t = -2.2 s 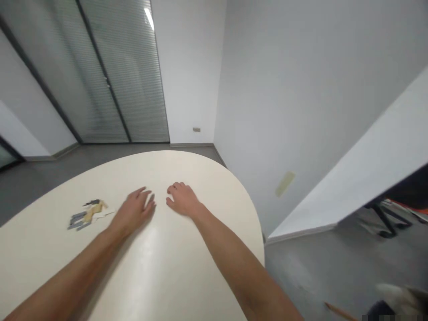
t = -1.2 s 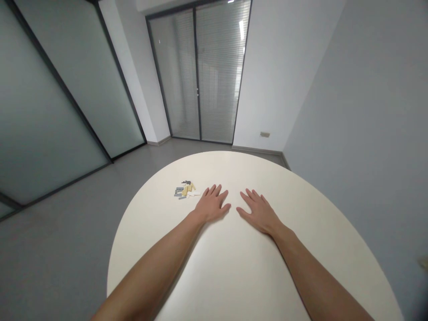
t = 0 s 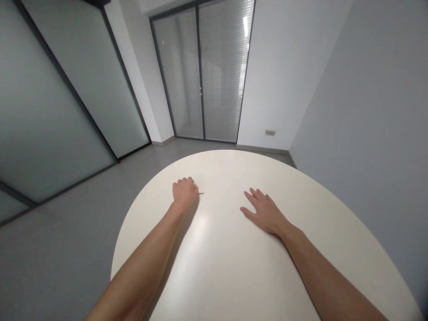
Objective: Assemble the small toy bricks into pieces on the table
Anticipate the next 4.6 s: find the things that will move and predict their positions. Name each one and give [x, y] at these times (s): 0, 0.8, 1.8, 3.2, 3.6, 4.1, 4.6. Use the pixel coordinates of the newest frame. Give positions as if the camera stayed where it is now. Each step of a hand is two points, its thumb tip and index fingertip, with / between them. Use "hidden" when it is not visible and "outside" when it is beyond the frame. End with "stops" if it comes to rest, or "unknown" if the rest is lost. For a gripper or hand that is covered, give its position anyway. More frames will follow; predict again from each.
left hand: [194, 185]/[191, 184] [196, 184]/[197, 182] [232, 201]/[237, 195] stops

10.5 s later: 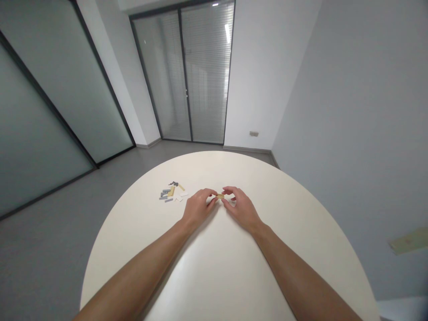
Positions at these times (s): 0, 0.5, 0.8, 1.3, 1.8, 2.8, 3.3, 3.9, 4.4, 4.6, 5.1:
wide tan toy brick: [220, 196] [220, 196] [221, 198] [221, 198] [219, 199] [219, 199] [223, 197] [243, 185] [250, 184] stops
left hand: [215, 199]/[217, 195] [214, 199]/[217, 194] [214, 199]/[217, 196] [215, 199]/[217, 197] [214, 200]/[217, 198] [214, 202]/[217, 201] [214, 202]/[217, 202] [213, 203]/[217, 202] [212, 203]/[216, 202] [211, 201]/[214, 199] [200, 194]/[192, 186]
right hand: [224, 200]/[223, 189] [225, 200]/[222, 189] [225, 201]/[222, 190] [223, 201]/[221, 194] [223, 201]/[219, 198] [222, 203]/[218, 202] [227, 200]/[222, 198] [238, 194]/[243, 186] [241, 193]/[251, 183] stops

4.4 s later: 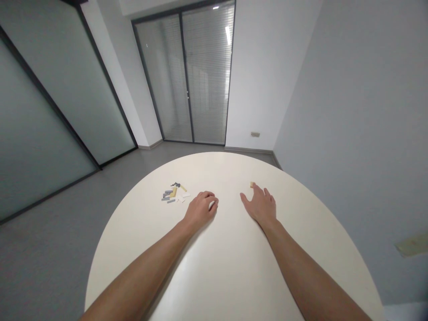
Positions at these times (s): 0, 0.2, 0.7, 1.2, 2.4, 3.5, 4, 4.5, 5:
thin tan toy brick: [183, 188] [183, 188] hidden hidden [220, 200] [222, 200] [223, 194] stops
left hand: [215, 204]/[219, 203] [214, 201]/[217, 200] [202, 195]/[194, 186] [200, 194]/[192, 190] [213, 203]/[222, 196] [216, 200]/[218, 200] [216, 198]/[218, 196] stops
right hand: [244, 194]/[254, 184] [244, 194]/[254, 183] [243, 194]/[252, 185] [243, 195]/[253, 185] [228, 202]/[223, 197] [228, 200]/[225, 198] stops

